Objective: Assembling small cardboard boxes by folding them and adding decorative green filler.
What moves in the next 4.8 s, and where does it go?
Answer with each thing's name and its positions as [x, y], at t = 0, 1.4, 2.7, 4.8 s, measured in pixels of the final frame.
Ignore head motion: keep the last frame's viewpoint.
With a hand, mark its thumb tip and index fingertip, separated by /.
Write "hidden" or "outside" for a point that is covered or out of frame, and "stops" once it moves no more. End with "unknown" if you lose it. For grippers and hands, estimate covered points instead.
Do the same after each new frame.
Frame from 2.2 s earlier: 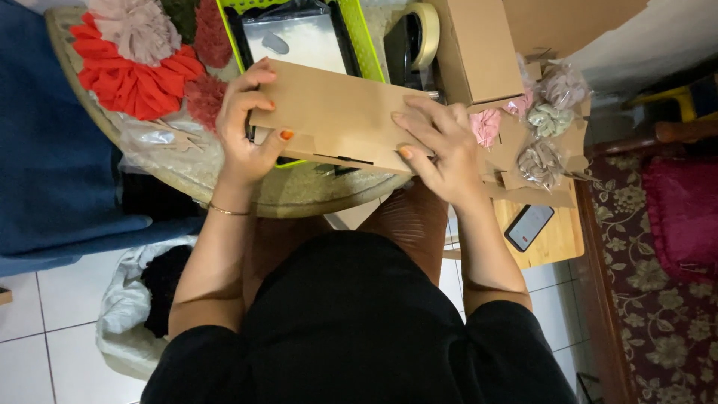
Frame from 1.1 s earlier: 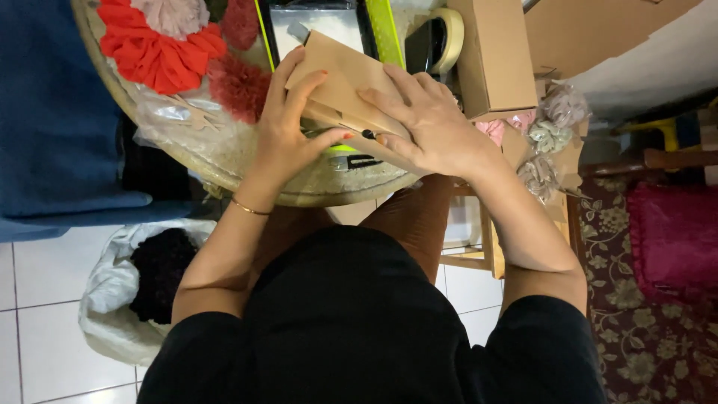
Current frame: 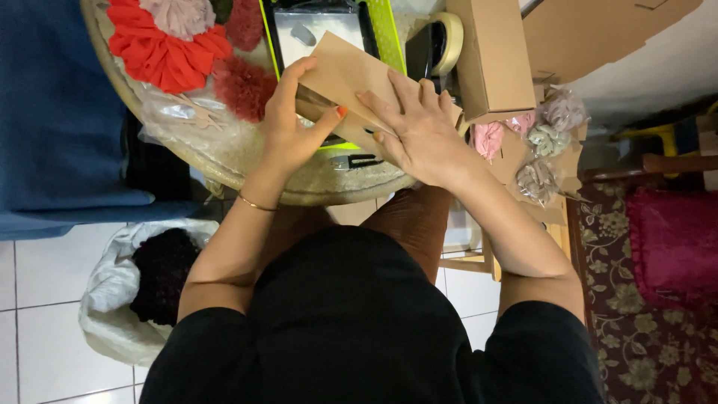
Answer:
brown cardboard box: [370, 99] [386, 95] [373, 92] [393, 102]
left hand: [342, 110]/[317, 63] [347, 91]/[337, 45] [346, 90]/[323, 37] [111, 121]/[144, 81]
right hand: [376, 132]/[360, 96] [392, 133]/[386, 81] [373, 153]/[371, 85] [464, 134]/[466, 93]

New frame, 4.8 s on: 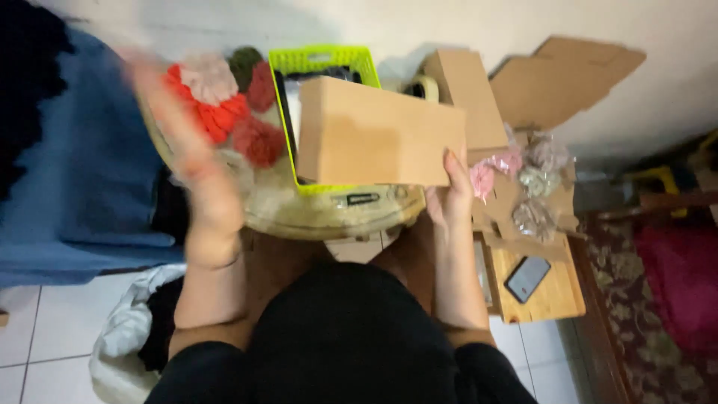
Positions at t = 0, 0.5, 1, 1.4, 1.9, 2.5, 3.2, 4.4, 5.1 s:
brown cardboard box: [381, 135] [367, 146] [361, 133] [369, 190] [352, 171] [329, 141] [318, 151] [365, 153] [482, 93]
left hand: [153, 152]/[182, 122] [315, 154]/[251, 85] [290, 143]/[269, 124] [350, 176]/[352, 151] [324, 148]/[342, 143] [324, 144]/[268, 97] [270, 97]/[250, 83] [260, 116]/[283, 91] [322, 157]/[335, 142]
right hand: [442, 156]/[443, 125] [440, 148]/[463, 108] [448, 140]/[479, 83] [403, 122]/[408, 90] [384, 209]/[399, 153] [360, 193]/[386, 134] [377, 246]/[378, 171] [443, 196]/[434, 166] [534, 112]/[527, 110]

